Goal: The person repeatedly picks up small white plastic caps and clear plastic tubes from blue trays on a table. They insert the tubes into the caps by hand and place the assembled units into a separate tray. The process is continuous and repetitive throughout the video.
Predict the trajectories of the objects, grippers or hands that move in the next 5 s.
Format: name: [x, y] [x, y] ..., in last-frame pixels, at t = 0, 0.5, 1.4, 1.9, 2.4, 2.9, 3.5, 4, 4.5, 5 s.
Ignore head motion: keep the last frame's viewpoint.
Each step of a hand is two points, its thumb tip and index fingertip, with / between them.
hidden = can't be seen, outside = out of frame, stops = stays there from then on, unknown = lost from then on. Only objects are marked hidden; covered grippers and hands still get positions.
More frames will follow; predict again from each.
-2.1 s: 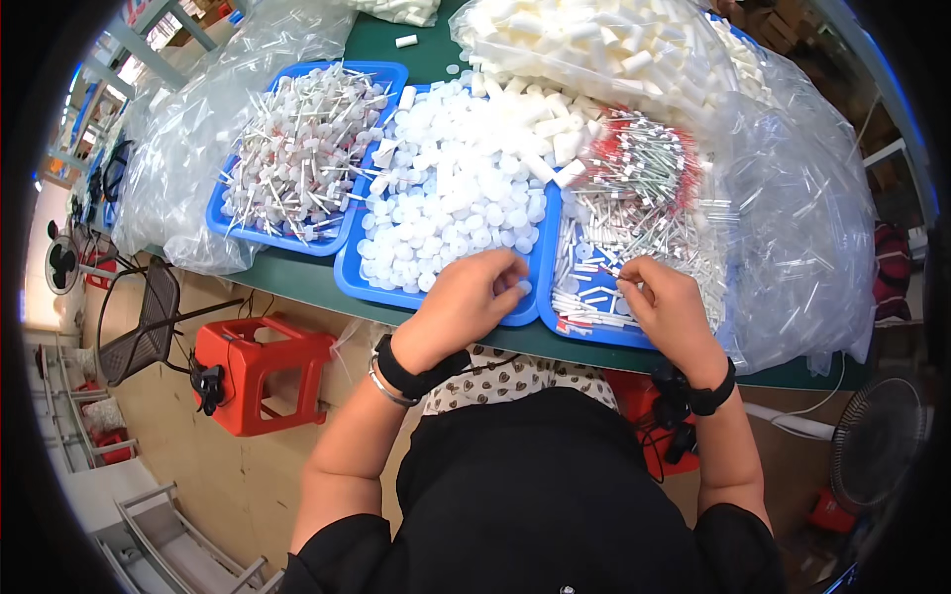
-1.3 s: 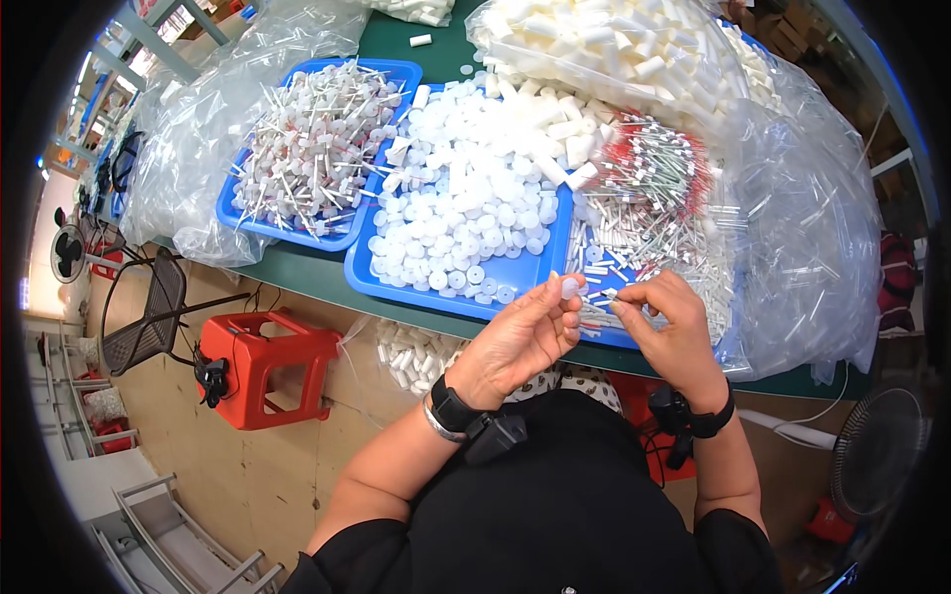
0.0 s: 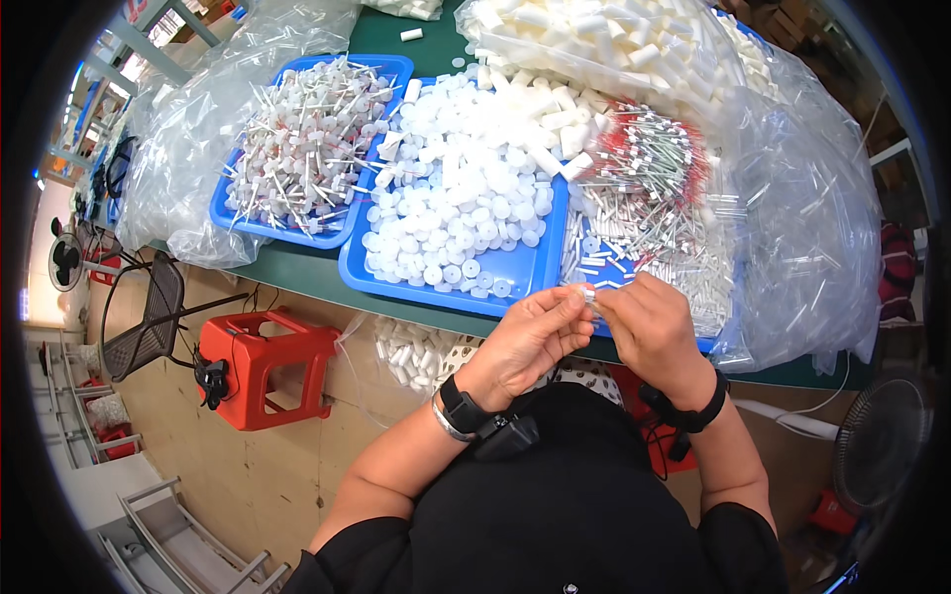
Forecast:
translucent white plastic cap: [587, 296] [553, 267] [568, 276] hidden hidden hidden hidden hidden hidden hidden
thin pin with white head: [597, 300] [580, 288] [581, 284] hidden hidden hidden hidden hidden hidden hidden
translucent white plastic cap: hidden hidden hidden hidden hidden hidden [563, 275] [567, 276] [571, 279] [589, 295]
thin pin with white head: hidden hidden hidden hidden hidden [638, 253] [603, 295] [606, 290] [606, 292] [598, 296]
left hand: [572, 291]/[592, 292] [538, 265]/[557, 269] [553, 275]/[566, 271] [414, 185]/[435, 181] [505, 273]/[506, 253] [520, 272]/[521, 259] [541, 260]/[574, 272] [547, 265]/[575, 273] [555, 271]/[576, 273] [576, 289]/[597, 286]
right hand: [609, 305]/[609, 302] [626, 293]/[623, 287] [609, 295]/[612, 290] [631, 271]/[625, 257] [648, 268]/[640, 261] [639, 262]/[639, 250] [614, 301]/[621, 299] [616, 298]/[624, 299] [617, 300]/[626, 302] [605, 296]/[601, 306]

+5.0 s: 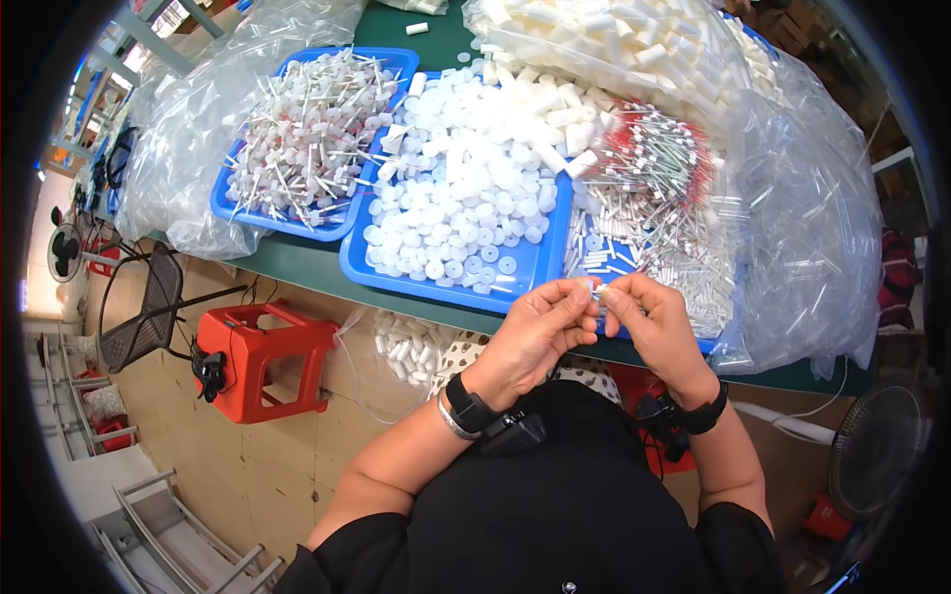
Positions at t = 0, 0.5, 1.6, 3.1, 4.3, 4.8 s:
translucent white plastic cap: [591, 293] [582, 278] [543, 259] [601, 267] hidden hidden
thin pin with white head: [600, 294] [603, 293] [569, 270] [608, 272] hidden hidden
left hand: [578, 286]/[599, 284] [564, 273]/[581, 280] [528, 251]/[546, 248] [590, 258]/[601, 262] [503, 285]/[509, 263] [554, 264]/[561, 255]
right hand: [607, 295]/[602, 304] [609, 282]/[602, 295] [605, 290]/[604, 282] [622, 275]/[613, 272] [664, 270]/[659, 267] [627, 265]/[630, 251]

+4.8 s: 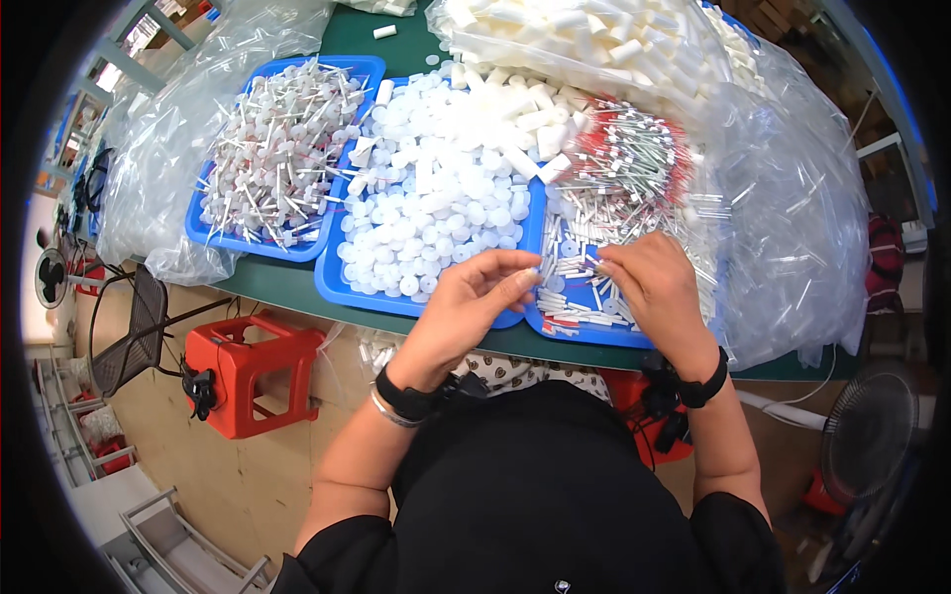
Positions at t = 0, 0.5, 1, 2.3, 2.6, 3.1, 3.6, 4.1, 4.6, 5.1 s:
translucent white plastic cap: [532, 273] [557, 283] [558, 284] [567, 276] [541, 264] [540, 266] [544, 269] [567, 289] hidden hidden
thin pin with white head: [593, 261] [574, 273] [576, 277] [581, 283] [568, 279] [564, 277] [568, 280] [575, 295] hidden hidden
left hand: [529, 275]/[537, 264] [541, 273]/[563, 269] [544, 278]/[563, 272] [548, 275]/[566, 267] [525, 258]/[540, 254] [525, 261]/[542, 254] [530, 265]/[543, 255] [540, 276]/[552, 265] [452, 243]/[450, 222] [476, 276]/[485, 266]
right hand: [605, 271]/[607, 256] [591, 291]/[594, 276] [593, 289]/[594, 273] [595, 300]/[598, 289] [609, 303]/[606, 295] [594, 300]/[598, 291] [596, 295]/[601, 286] [584, 299]/[575, 289] [617, 274]/[614, 263] [608, 282]/[607, 279]

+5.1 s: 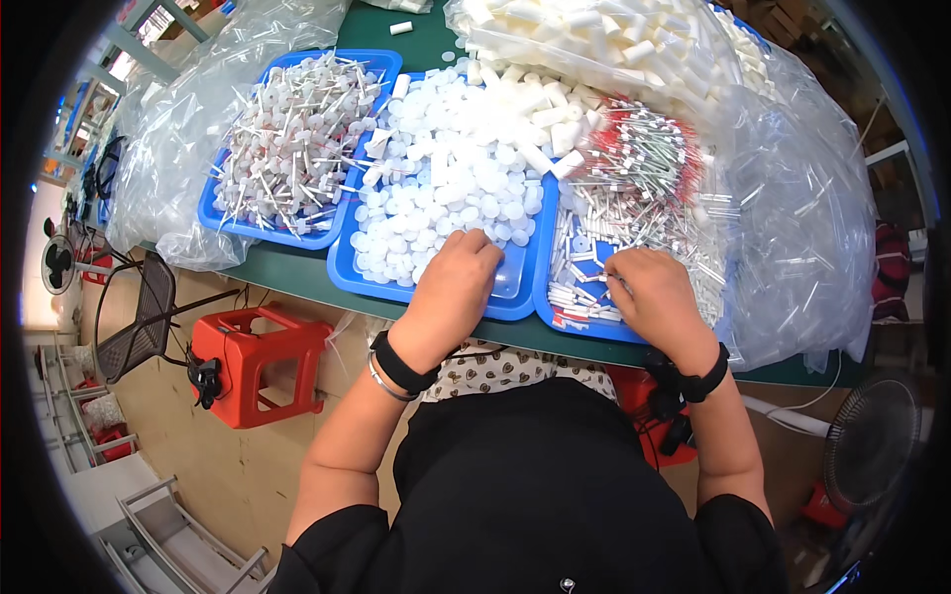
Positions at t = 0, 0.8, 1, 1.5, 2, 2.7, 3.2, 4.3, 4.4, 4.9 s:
translucent white plastic cap: hidden [563, 275] [559, 272] [563, 276] [581, 286] [543, 264] [542, 257] hidden hidden hidden
thin pin with white head: hidden [601, 292] [600, 292] [599, 293] [588, 293] [569, 278] [567, 267] hidden hidden hidden
left hand: [488, 269]/[497, 259] [549, 274]/[562, 259] [545, 273]/[563, 256] [550, 272]/[565, 262] [567, 287]/[587, 279] [527, 259]/[544, 249] [529, 254]/[542, 240] [411, 181]/[419, 169] [479, 261]/[480, 234] [486, 280]/[485, 270]
right hand: [618, 278]/[617, 276] [609, 296]/[615, 294] [607, 301]/[613, 303] [611, 301]/[614, 301] [593, 295]/[591, 300] [602, 281]/[604, 278] [604, 285]/[604, 276] [642, 267]/[641, 255] [639, 274]/[636, 263] [624, 278]/[621, 276]

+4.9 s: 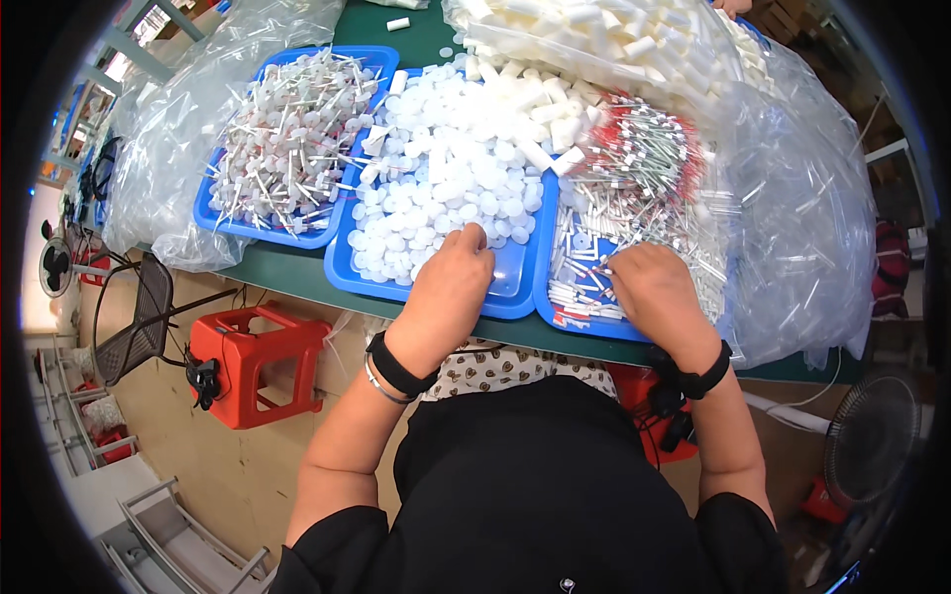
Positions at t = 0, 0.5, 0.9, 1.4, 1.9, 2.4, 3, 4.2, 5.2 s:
translucent white plastic cap: hidden [523, 263] [546, 269] [558, 278] [558, 276] [575, 286] [540, 254] [568, 274] hidden
thin pin with white head: hidden [602, 279] [594, 287] [594, 289] [589, 296] [588, 292] [567, 266] [579, 279] hidden
left hand: [484, 278]/[484, 268] [517, 257]/[528, 256] [535, 269]/[552, 268] [545, 278]/[558, 263] [545, 272]/[561, 265] [562, 286]/[581, 276] [527, 254]/[543, 244] [557, 280]/[568, 261] [503, 266]/[514, 238]
right hand: [624, 276]/[621, 273] [612, 292]/[618, 283] [609, 298]/[614, 293] [611, 300]/[616, 295] [610, 308]/[606, 295] [594, 295]/[590, 296] [610, 272]/[607, 272] [596, 288]/[594, 282] [620, 266]/[612, 256]

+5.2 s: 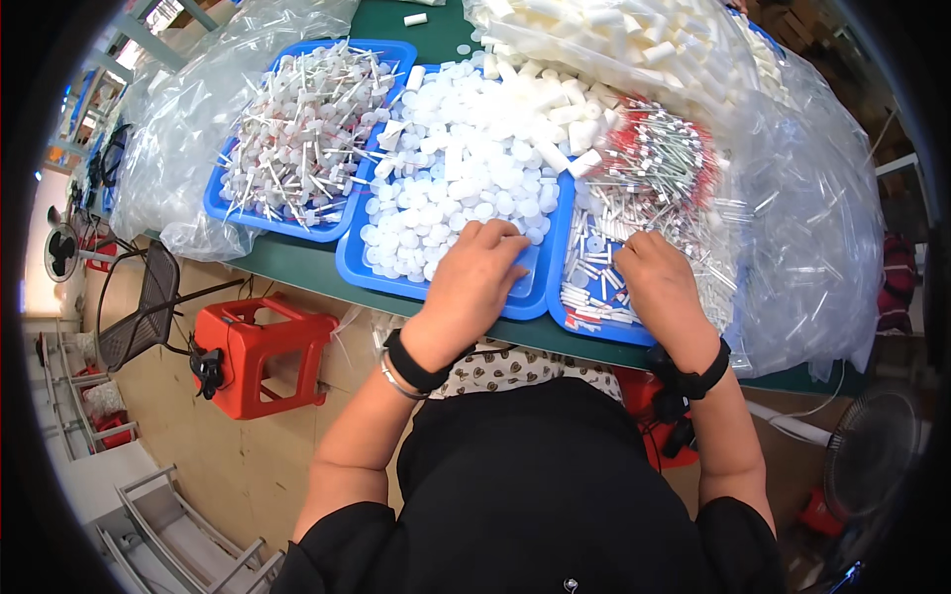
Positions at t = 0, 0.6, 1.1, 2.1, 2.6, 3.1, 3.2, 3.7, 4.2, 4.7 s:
translucent white plastic cap: hidden hidden hidden [561, 279] [583, 293] [553, 264] [555, 266] [546, 259] [548, 261] [574, 275]
thin pin with white head: hidden [625, 274] [613, 279] [602, 295] [595, 296] [577, 278] [579, 277] [571, 268] [575, 268] [585, 279]
left hand: [517, 266]/[529, 238] [506, 238]/[508, 218] [516, 279]/[516, 266] [543, 270]/[557, 265] [567, 290]/[586, 282] [541, 262]/[559, 259] [542, 260]/[557, 256] [531, 255]/[546, 251] [536, 257]/[549, 253] [562, 279]/[575, 265]
right hand: [632, 270]/[625, 260] [629, 286]/[635, 271] [620, 290]/[627, 281] [617, 303]/[622, 298] [606, 308]/[610, 302] [616, 279]/[622, 276] [612, 287]/[621, 285] [612, 286]/[615, 278] [616, 286]/[618, 276] [604, 290]/[597, 288]

